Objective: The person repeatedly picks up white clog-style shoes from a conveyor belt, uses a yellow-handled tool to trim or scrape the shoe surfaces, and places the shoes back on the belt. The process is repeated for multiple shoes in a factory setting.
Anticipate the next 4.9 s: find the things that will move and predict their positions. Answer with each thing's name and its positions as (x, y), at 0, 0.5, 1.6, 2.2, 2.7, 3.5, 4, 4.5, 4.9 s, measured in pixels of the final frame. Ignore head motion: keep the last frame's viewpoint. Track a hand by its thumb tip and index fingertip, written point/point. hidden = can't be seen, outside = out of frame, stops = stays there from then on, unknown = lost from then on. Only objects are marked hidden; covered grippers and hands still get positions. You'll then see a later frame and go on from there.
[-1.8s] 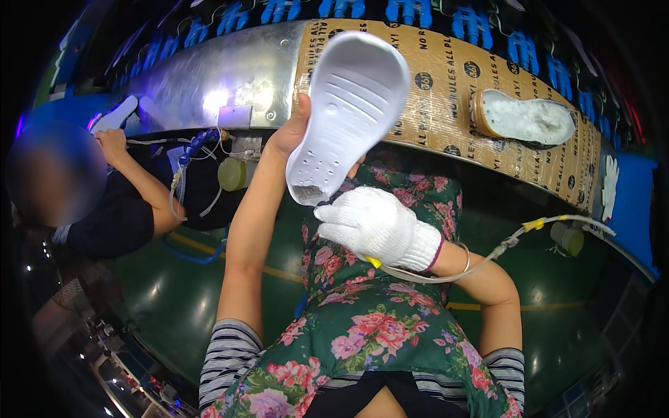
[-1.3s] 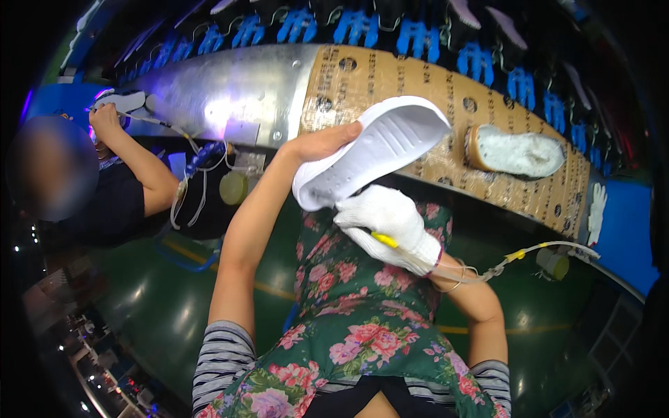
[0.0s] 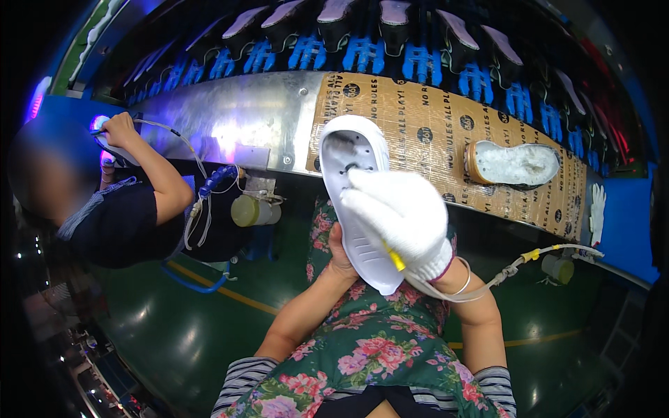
yellow-handled brush tool: (374, 219) (356, 234) (372, 239) (366, 276) (370, 257) (411, 206) (461, 213) (430, 208) (413, 212)
white clog-style shoe sole: (361, 204) (331, 176) (330, 152) (387, 155) (387, 144) (365, 167) hidden hidden hidden
left hand: (328, 220)/(369, 193) (302, 210)/(353, 176) (277, 175)/(357, 149) (296, 160)/(385, 156) (296, 156)/(385, 149) (319, 169)/(379, 163) unknown
right hand: (361, 214)/(348, 199) (348, 235)/(340, 223) (363, 252)/(352, 247) (361, 285)/(352, 280) (359, 267)/(354, 259) (403, 205)/(400, 194) (452, 222)/(456, 212) (420, 214)/(419, 202) (403, 215)/(402, 204)

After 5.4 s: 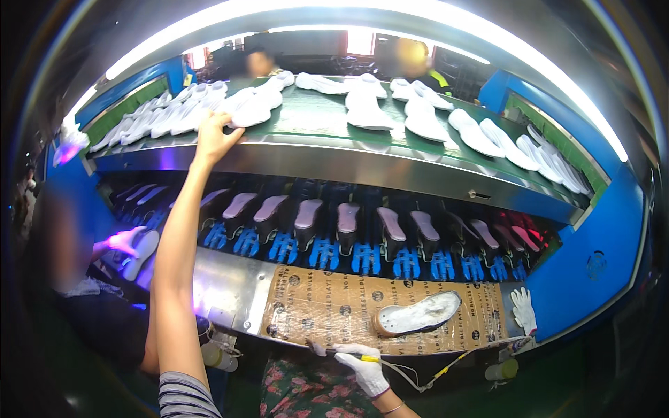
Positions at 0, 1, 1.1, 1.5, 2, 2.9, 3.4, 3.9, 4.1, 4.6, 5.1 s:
yellow-handled brush tool: (345, 354) (316, 355) (316, 356) (310, 343) (298, 359) (300, 373) (299, 390) (294, 393) (298, 391) (328, 345) (311, 353)
white clog-style shoe sole: (249, 108) (309, 385) (306, 387) (300, 362) (291, 357) (255, 333) (258, 328) (291, 333) (307, 342) (255, 316) (288, 356)
left hand: (242, 131)/(234, 123) (280, 362)/(312, 364) (273, 368)/(321, 376) (265, 350)/(305, 341) (260, 348)/(294, 333) (224, 334)/(280, 331) (224, 319)/(277, 309) (258, 321)/(308, 333) (286, 328)/(311, 337) (238, 309)/(257, 296) (255, 364)/(294, 350)
right hand: (338, 356)/(337, 350) (306, 362)/(306, 355) (307, 361)/(307, 355) (305, 351)/(297, 339) (295, 364)/(285, 355) (292, 383)/(284, 376) (292, 397)/(284, 390) (291, 398)/(284, 393) (297, 397)/(286, 390) (321, 346)/(320, 338) (302, 357)/(300, 348)

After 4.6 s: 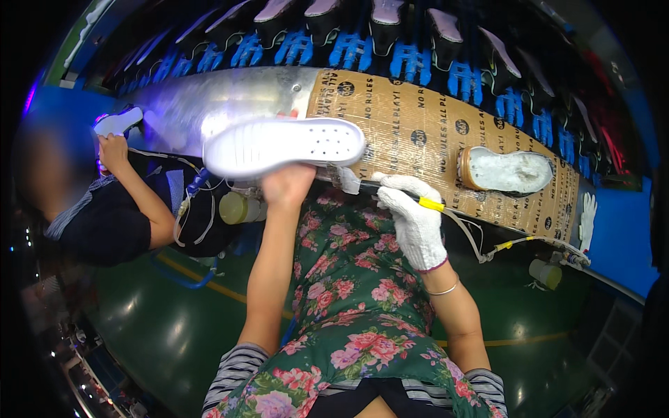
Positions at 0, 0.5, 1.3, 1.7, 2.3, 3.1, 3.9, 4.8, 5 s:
yellow-handled brush tool: (392, 193) (369, 211) (345, 211) (338, 236) (342, 256) (346, 276) (355, 256) (416, 160) (362, 266)
white clog-style shoe sole: (284, 145) (330, 203) (327, 195) (312, 178) (297, 159) (376, 160) (383, 154) (353, 177) (338, 166)
left hand: (259, 141)/(286, 117) (285, 221)/(339, 194) (299, 212)/(336, 188) (275, 199)/(329, 171) (259, 183)/(326, 153) (279, 170)/(373, 167) (280, 158)/(378, 151) (309, 168)/(368, 164) (289, 164)/(355, 157)
right hand: (382, 194)/(380, 181) (355, 217)/(353, 202) (334, 227)/(323, 212) (331, 242)/(324, 230) (339, 259)/(325, 250) (343, 288)/(331, 281) (344, 270)/(337, 262) (399, 164)/(392, 154) (357, 265)/(351, 261)

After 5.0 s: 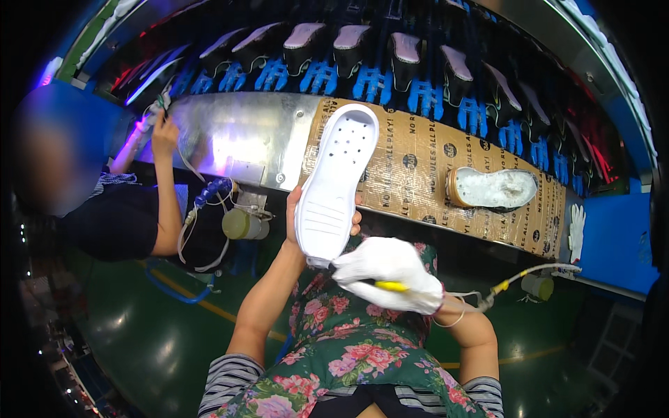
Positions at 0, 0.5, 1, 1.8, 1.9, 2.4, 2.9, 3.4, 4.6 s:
yellow-handled brush tool: (358, 275) (448, 221) (414, 220) (427, 200) (430, 197) (362, 224) (361, 217) (338, 247) (340, 270)
white clog-style shoe sole: (336, 185) (362, 57) hidden hidden hidden hidden hidden hidden hidden
white clog-style shoe sole: hidden outside outside outside outside (344, 258) (343, 232) (336, 227) (301, 172)
left hand: (291, 182)/(351, 178) (217, 117)/(403, 39) unknown
right hand: (352, 274)/(347, 269) (445, 224)/(447, 212) (407, 222)/(407, 212) (419, 201)/(420, 191) (425, 196)/(428, 186) (353, 233)/(351, 222) (356, 228)/(344, 213) (339, 252)/(325, 244) (339, 273)/(325, 263)

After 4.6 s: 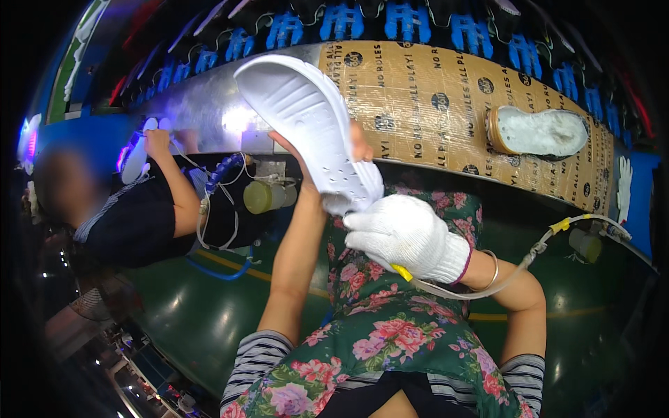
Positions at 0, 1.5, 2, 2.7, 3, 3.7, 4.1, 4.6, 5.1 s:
yellow-handled brush tool: (371, 240) (397, 167) (397, 182) (365, 181) (367, 182) (374, 231) (386, 230) (390, 227) (378, 252)
white clog-style shoe sole: (310, 134) (334, 180) (344, 159) (350, 153) (331, 139) (315, 120) (334, 114) (386, 123) (398, 121)
left hand: (259, 137)/(333, 102) (296, 173)/(349, 157) (297, 171)/(356, 139) (318, 171)/(368, 142) (299, 165)/(350, 124) (282, 142)/(349, 100) (272, 137)/(373, 113) (277, 125)/(394, 119) (287, 126)/(402, 101)
right hand: (371, 243)/(352, 235) (395, 174)/(391, 158) (388, 199)/(379, 181) (360, 197)/(340, 182) (358, 193)/(347, 182) (369, 235)/(355, 234) (374, 242)/(367, 239) (380, 238)/(371, 232) (372, 262)/(363, 258)

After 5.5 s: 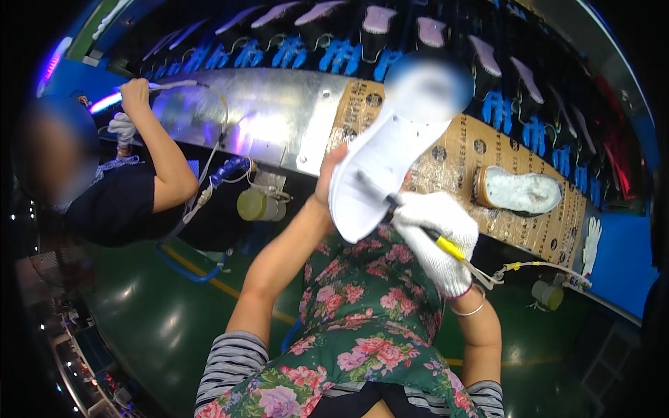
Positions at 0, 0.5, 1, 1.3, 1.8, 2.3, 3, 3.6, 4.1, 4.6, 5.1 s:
yellow-handled brush tool: (413, 216) (477, 230) (451, 215) (445, 215) (445, 212) (474, 181) (395, 209) (368, 208) (379, 220) (359, 236) (360, 257)
white clog-style shoe sole: hidden hidden hidden hidden hidden outside (379, 225) (370, 211) (340, 199) (319, 180) (301, 160)
left hand: (340, 136)/(402, 143) (301, 188)/(391, 144) unknown
right hand: (400, 222)/(401, 215) (462, 238)/(472, 231) (442, 214)/(445, 203) (437, 214)/(439, 203) (438, 209)/(440, 201) (479, 178)/(467, 160) (389, 217)/(391, 208) (361, 214)/(348, 197) (365, 232)/(357, 214) (351, 238)/(341, 232) (350, 265)/(341, 259)

